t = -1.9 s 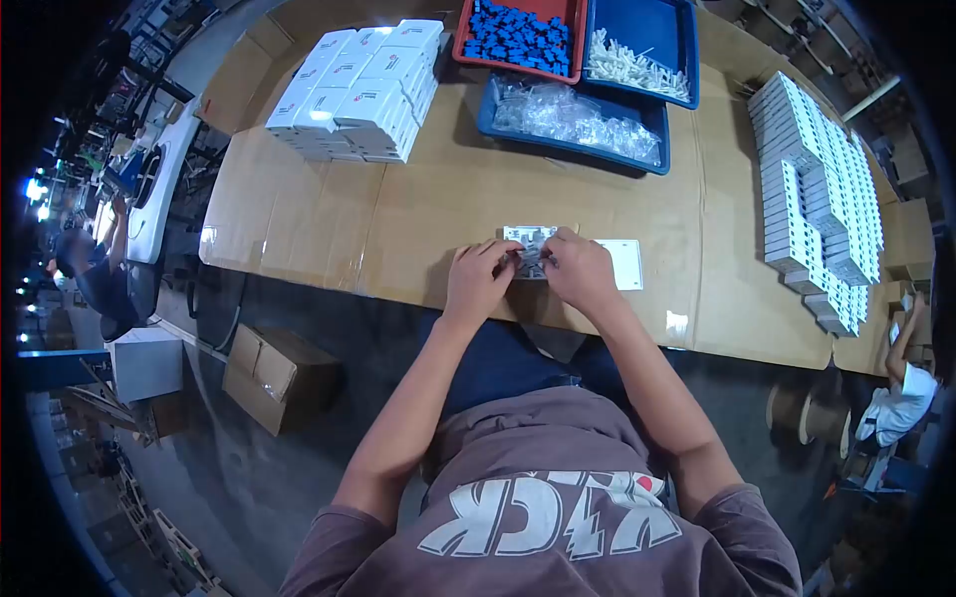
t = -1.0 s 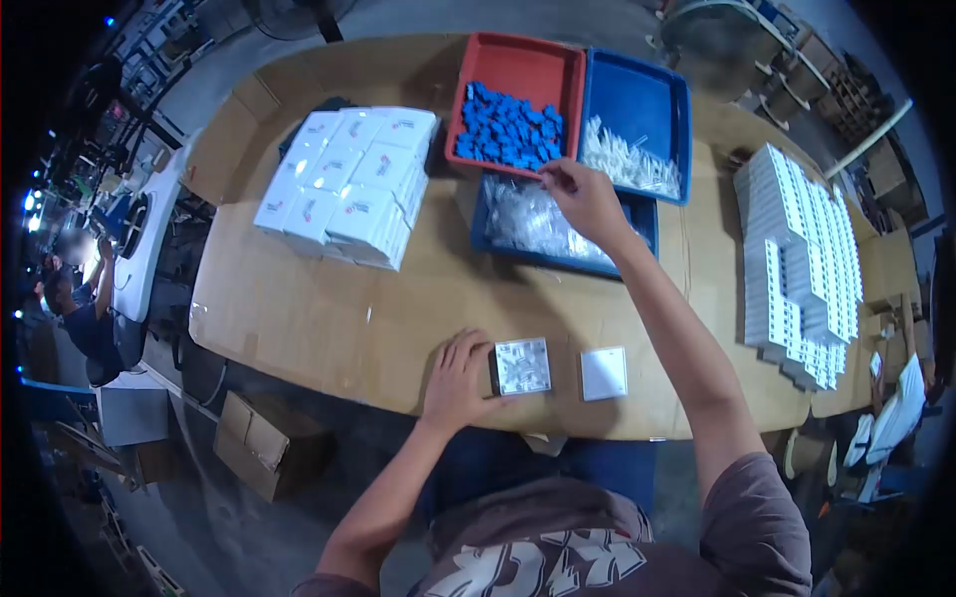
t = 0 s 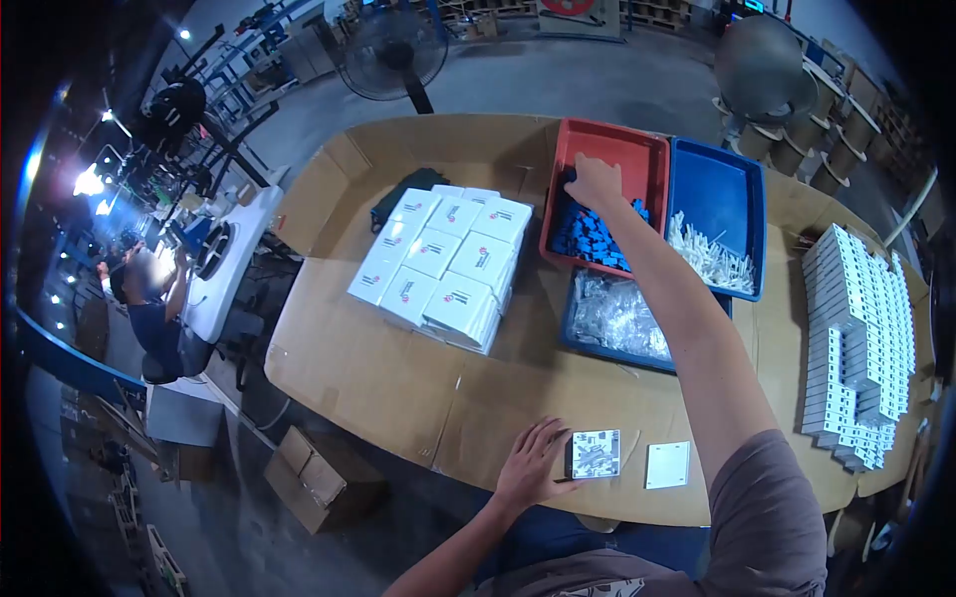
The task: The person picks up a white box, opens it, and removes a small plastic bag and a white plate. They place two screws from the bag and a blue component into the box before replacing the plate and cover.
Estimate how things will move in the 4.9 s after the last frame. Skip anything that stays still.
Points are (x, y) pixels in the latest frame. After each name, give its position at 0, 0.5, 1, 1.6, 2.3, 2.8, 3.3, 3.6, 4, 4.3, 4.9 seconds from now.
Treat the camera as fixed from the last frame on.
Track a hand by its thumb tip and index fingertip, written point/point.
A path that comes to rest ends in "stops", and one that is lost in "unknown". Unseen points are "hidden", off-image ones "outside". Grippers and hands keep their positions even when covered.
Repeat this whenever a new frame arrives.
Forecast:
flat white square cover plate: (668, 464) (668, 464) (668, 464) (668, 464) (668, 464) (668, 464) (668, 464) (668, 464) (667, 462) (648, 469) (645, 471)
small blue connector: (569, 175) (706, 287) (754, 438) (637, 443) (600, 435) (575, 439) (573, 439) (576, 442) (577, 439) (574, 437) (614, 435)
left hand: (582, 479)/(570, 431) (584, 480)/(569, 437) (579, 482)/(572, 440) (578, 480)/(567, 435) (575, 478)/(565, 434) (576, 478)/(563, 432) (570, 479)/(564, 433) (576, 480)/(568, 435) (579, 476)/(564, 431) (562, 477)/(568, 433) (549, 439)/(605, 418)
right hand: (571, 185)/(579, 166) (711, 327)/(696, 237) (775, 451)/(738, 414) (655, 437)/(631, 430) (597, 443)/(598, 419) (579, 448)/(579, 429) (580, 457)/(578, 439) (618, 448)/(617, 426) (681, 481)/(695, 474) (670, 480)/(685, 468) (653, 489)/(670, 467)

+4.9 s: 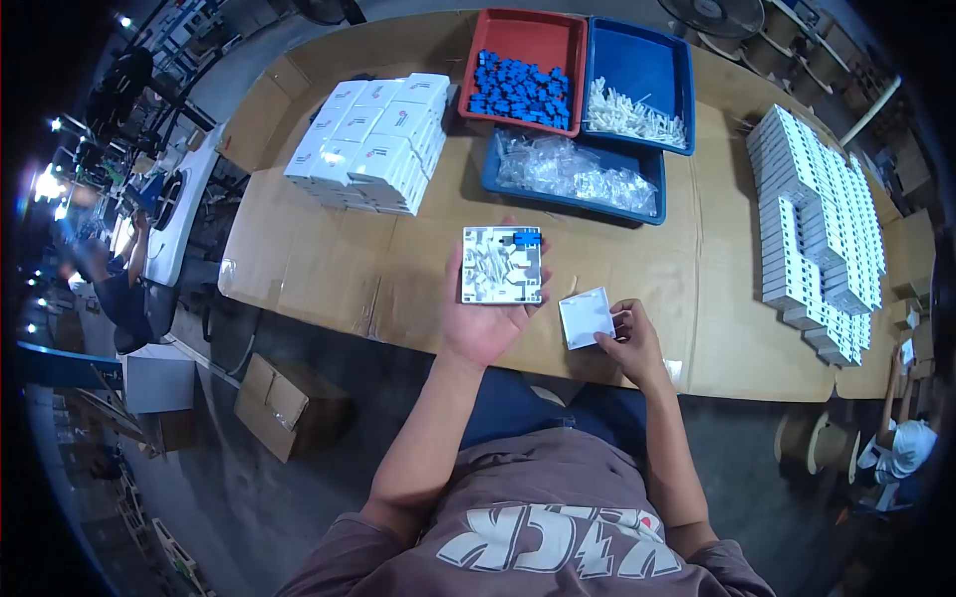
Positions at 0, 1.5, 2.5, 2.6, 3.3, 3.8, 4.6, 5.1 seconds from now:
white square plastic box: (500, 264) (526, 281) (554, 309) (557, 320) (585, 311) (589, 303) (588, 308) (578, 303)
flat white square cover plate: (587, 318) (640, 297) (651, 315) (651, 320) (631, 261) (588, 258) (574, 273) (562, 274)
small blue connector: (526, 239) (547, 265) (581, 326) (580, 340) (611, 334) (616, 320) (614, 326) hidden
left hand: (455, 243)/(513, 220) (496, 261)/(536, 246) (515, 275)/(578, 291) (519, 285)/(579, 297) (551, 268)/(611, 279) (538, 263)/(605, 269) (545, 272)/(602, 276) (535, 268)/(591, 272)
right hand: (597, 335)/(613, 311) (652, 305)/(643, 287) (683, 295)/(649, 272) (690, 294)/(642, 270) (648, 234)/(606, 224) (590, 260)/(570, 247) (580, 278)/(571, 267) (570, 286)/(559, 268)

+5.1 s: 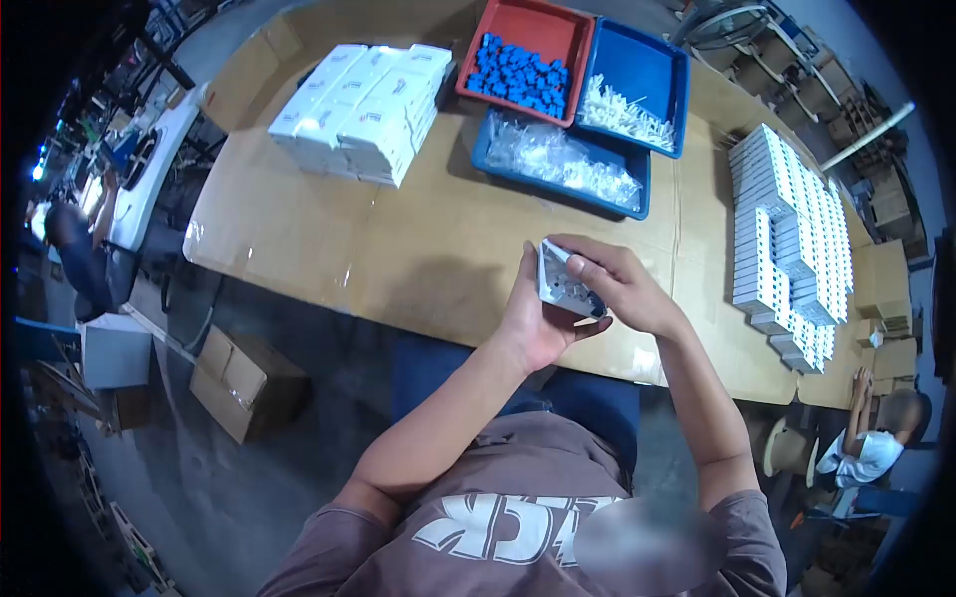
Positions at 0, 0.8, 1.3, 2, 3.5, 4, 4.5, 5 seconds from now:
white square plastic box: (568, 284) (565, 289) (562, 295) (564, 300) (543, 308) (538, 306) (546, 309) (553, 299)
flat white square cover plate: (560, 252) (554, 257) (552, 265) (553, 273) (535, 287) (537, 287) (550, 295) (562, 288)
left hand: (529, 245)/(583, 255) (533, 251)/(580, 251) (520, 259)/(576, 254) (527, 262)/(575, 262) (519, 275)/(557, 276) (506, 266)/(551, 269) (530, 260)/(560, 272) (525, 246)/(567, 261)
right hand: (570, 263)/(555, 247) (566, 259)/(545, 252) (564, 263)/(543, 263) (563, 272)/(540, 269) (540, 295)/(528, 282) (545, 305)/(531, 269) (553, 316)/(540, 273) (561, 308)/(552, 257)

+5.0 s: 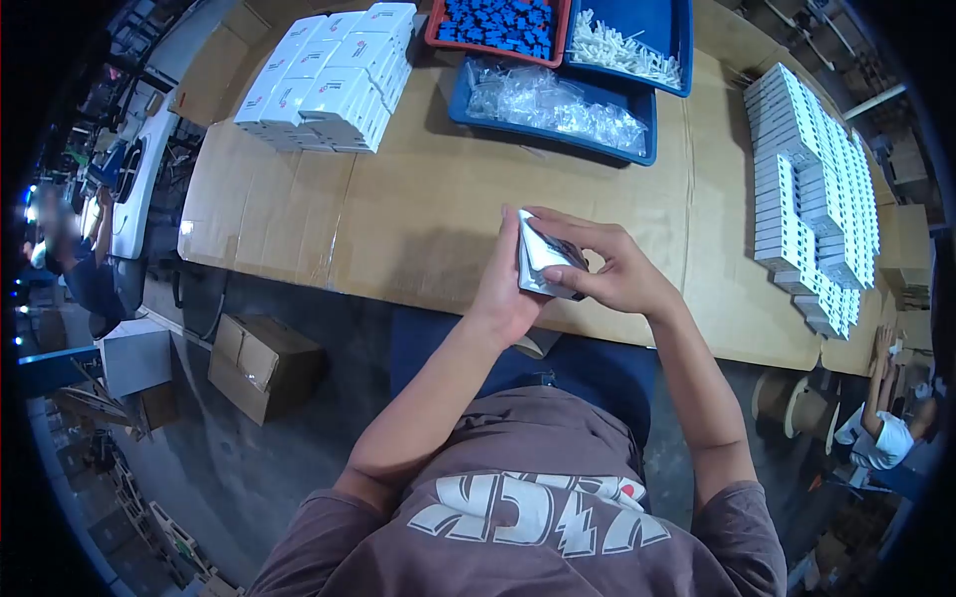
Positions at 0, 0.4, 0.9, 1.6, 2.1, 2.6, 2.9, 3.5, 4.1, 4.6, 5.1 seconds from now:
white square plastic box: (541, 266) (534, 268) (531, 272) (531, 232) (538, 260) (565, 249) (573, 267) (586, 272) stops
flat white square cover plate: (548, 254) (539, 261) (536, 268) hidden hidden (561, 265) (580, 281) stops
left hand: (504, 206)/(556, 220) (497, 214)/(549, 218) (490, 218)/(551, 222) (523, 221)/(527, 200) (541, 281)/(544, 249) (556, 269)/(540, 193) (539, 277)/(538, 236) (567, 294)/(561, 253) (560, 298)/(552, 254) (558, 297)/(559, 250) (559, 291)/(561, 253)
right hand: (547, 279)/(535, 218) (521, 306)/(521, 225) (521, 318)/(518, 233) (556, 251)/(552, 235) (565, 293)/(572, 257) (570, 287)/(583, 245) (564, 295)/(585, 239) (593, 309)/(605, 262) (590, 308)/(595, 265) (584, 304)/(591, 256) (585, 303)/(590, 256)

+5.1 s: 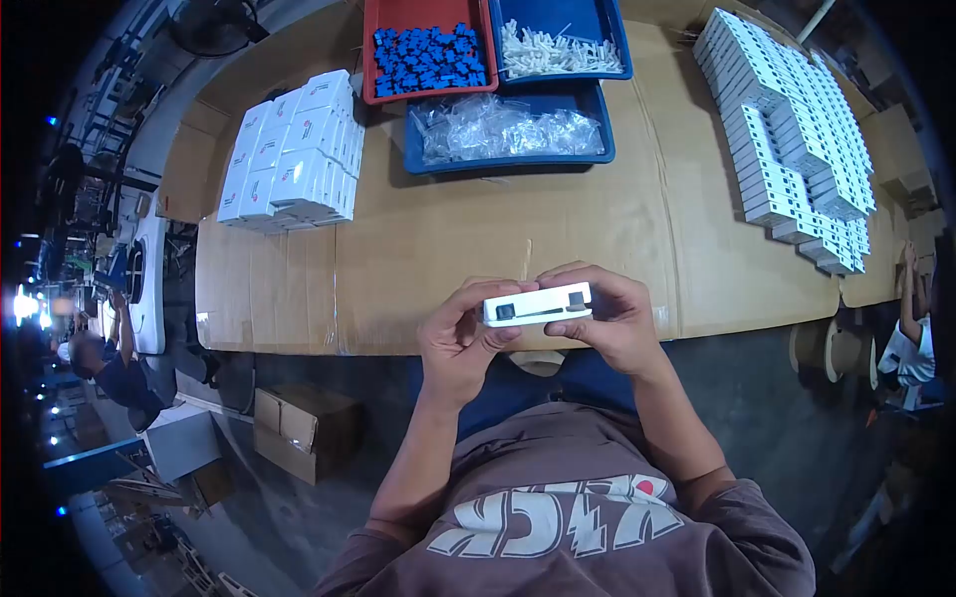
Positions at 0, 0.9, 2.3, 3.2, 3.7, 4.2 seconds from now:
white square plastic box: (538, 304) (539, 295) (526, 308) (524, 287) (518, 284) (548, 296)
flat white square cover plate: (539, 318) (554, 301) (526, 321) hidden hidden (540, 297)
left hand: (518, 330)/(512, 293) (530, 318)/(517, 280) (502, 336)/(504, 295) (501, 280)/(535, 284) (481, 264)/(538, 282) (559, 341)/(557, 266)
right hand: (549, 333)/(544, 287) (555, 307)/(559, 248) (537, 335)/(544, 300) (560, 263)/(559, 289) (552, 275)/(554, 304) (586, 280)/(555, 276)

